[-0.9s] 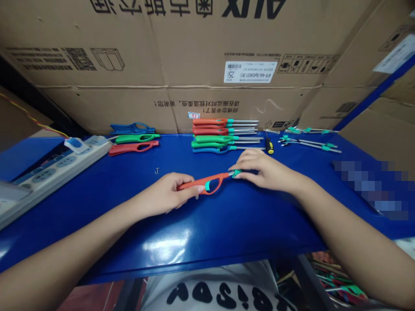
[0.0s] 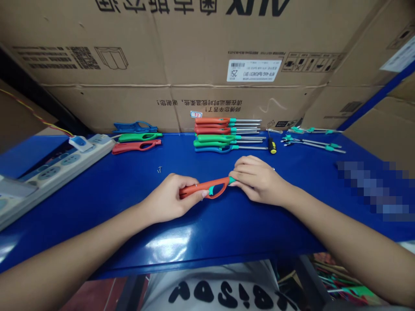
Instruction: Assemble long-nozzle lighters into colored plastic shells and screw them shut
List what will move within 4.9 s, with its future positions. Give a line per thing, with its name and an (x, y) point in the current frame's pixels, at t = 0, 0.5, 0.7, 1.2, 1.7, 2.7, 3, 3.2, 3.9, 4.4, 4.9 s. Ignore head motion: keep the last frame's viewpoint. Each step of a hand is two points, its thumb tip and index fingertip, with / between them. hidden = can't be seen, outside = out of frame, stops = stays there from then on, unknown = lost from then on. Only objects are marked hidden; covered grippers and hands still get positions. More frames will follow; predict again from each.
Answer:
red long-nozzle lighter: (211, 187) (211, 188) (215, 183) (213, 177) (219, 181) (228, 182) (229, 187) (227, 194) (225, 199) (228, 196) (232, 194)
black and yellow screwdriver: (272, 144) (272, 144) (272, 144) (272, 144) (272, 144) (299, 128) (250, 140) (195, 154) (173, 154) (182, 147) (234, 147)
small metal screw: hidden hidden hidden hidden hidden hidden hidden hidden (150, 169) (148, 163) (198, 165)
left hand: (209, 193)/(199, 202) (211, 191)/(198, 204) (211, 186)/(208, 182) (207, 184)/(207, 183) (211, 191)/(210, 182) (203, 193)/(211, 182) (207, 201)/(216, 188) (210, 209)/(222, 195) (213, 211)/(222, 197) (213, 212)/(222, 196) (202, 174)/(200, 163)
right hand: (233, 183)/(229, 180) (229, 186)/(228, 186) (232, 182)/(238, 186) (237, 178)/(237, 179) (240, 180)/(243, 179) (291, 127)/(290, 123) unknown

